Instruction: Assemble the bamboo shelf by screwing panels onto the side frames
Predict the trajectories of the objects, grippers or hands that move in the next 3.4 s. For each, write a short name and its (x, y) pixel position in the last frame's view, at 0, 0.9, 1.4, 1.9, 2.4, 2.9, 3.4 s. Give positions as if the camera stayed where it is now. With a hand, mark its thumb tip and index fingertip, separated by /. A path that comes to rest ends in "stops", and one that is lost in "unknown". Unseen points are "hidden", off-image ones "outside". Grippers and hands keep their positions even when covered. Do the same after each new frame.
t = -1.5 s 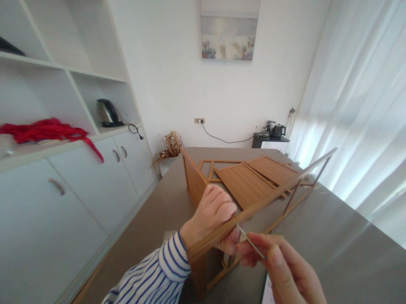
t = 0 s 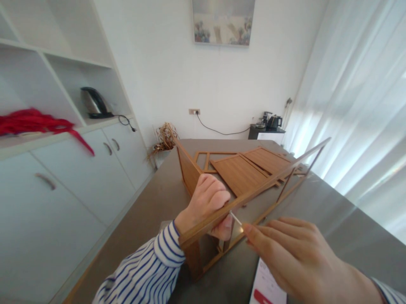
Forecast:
right hand: (260, 255)/(243, 240) (249, 263)/(234, 239) (277, 268)/(250, 259) (261, 258)/(244, 251) (253, 247)/(244, 245) (261, 244)/(249, 231) (288, 266)/(248, 244)

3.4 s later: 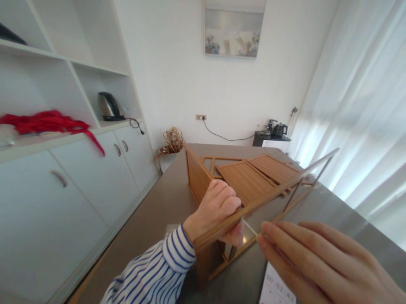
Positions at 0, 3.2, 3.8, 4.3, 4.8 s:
bamboo side frame with attached panel: (273, 194) hidden (292, 183) (269, 185) (267, 180)
metal hex key: (251, 229) hidden (318, 242) (315, 241) (316, 240)
right hand: (305, 276)/(261, 251) (342, 261)/(328, 247) (337, 262)/(321, 248) (329, 259)/(318, 247) (328, 255)/(316, 246)

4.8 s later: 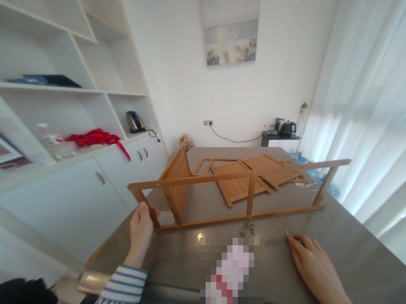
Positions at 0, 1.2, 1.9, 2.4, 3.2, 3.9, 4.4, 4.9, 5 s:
slatted bamboo shelf panel: (237, 183) (235, 177) (236, 175) (242, 168) (238, 166) stops
left hand: (143, 205)/(153, 211) (230, 198)/(224, 202) (229, 198)/(225, 204) (238, 202)/(234, 204) (246, 200)/(246, 194) (245, 173)/(250, 160) (247, 173)/(253, 168) (246, 175)/(254, 171) (245, 177)/(253, 171)
right hand: (293, 248)/(287, 240) (267, 188)/(268, 191) (263, 183)/(264, 184) (265, 167)/(268, 165) (252, 180)/(249, 176) (250, 182)/(246, 179) (250, 183)/(243, 178) (248, 194)/(244, 188) (248, 194)/(244, 188)

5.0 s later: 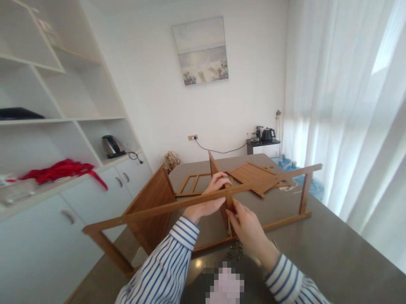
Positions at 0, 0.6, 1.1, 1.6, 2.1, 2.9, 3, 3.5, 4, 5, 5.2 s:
small dark screw: hidden hidden hidden hidden hidden hidden hidden (241, 215) (231, 195) (228, 192) (228, 192)
left hand: (224, 194)/(231, 187) (224, 199)/(235, 184) (231, 197)/(235, 182) stops
right hand: (230, 212)/(226, 206) (229, 211)/(226, 201) (230, 210)/(227, 204) (229, 211)/(227, 201) (263, 227)/(262, 230) (248, 250)/(244, 250) (249, 251)/(244, 250) (245, 219)/(242, 219) (236, 201)/(231, 201) (232, 195)/(230, 198) (231, 195)/(230, 198)

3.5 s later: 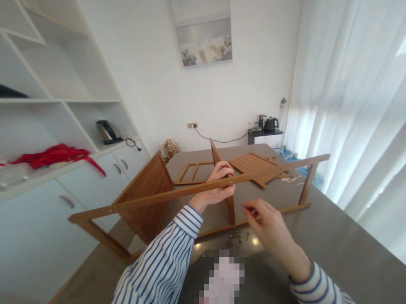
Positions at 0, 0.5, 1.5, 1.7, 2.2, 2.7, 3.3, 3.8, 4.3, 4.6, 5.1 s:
metal hex key: (278, 238) (278, 238) (278, 238) (278, 238) (278, 238) (278, 238) (278, 238) (278, 233) (272, 228) (268, 224) (250, 195)
small dark screw: (243, 206) (234, 185) (230, 182) stops
right hand: (247, 211)/(243, 211) (239, 192)/(233, 192) (234, 185)/(231, 189) (234, 186)/(232, 189) (236, 187)/(233, 187) (234, 188)/(232, 186) (283, 240)/(288, 245) (290, 238)/(286, 242) (284, 239)/(285, 243) (274, 231)/(276, 236) (256, 203)/(258, 203)

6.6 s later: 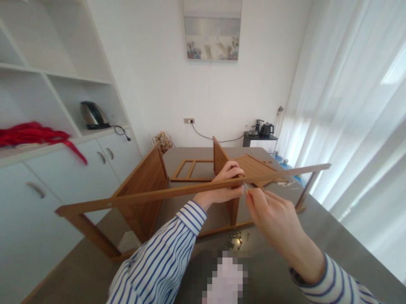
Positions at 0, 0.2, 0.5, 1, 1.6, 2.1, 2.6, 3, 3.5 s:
right hand: (250, 195)/(254, 206) (249, 194)/(251, 202) (246, 195)/(244, 195) (257, 203)/(250, 190) (257, 201)/(250, 199) (249, 196)/(244, 194) (248, 205)/(243, 196) (253, 202)/(246, 196) (253, 200)/(253, 192)

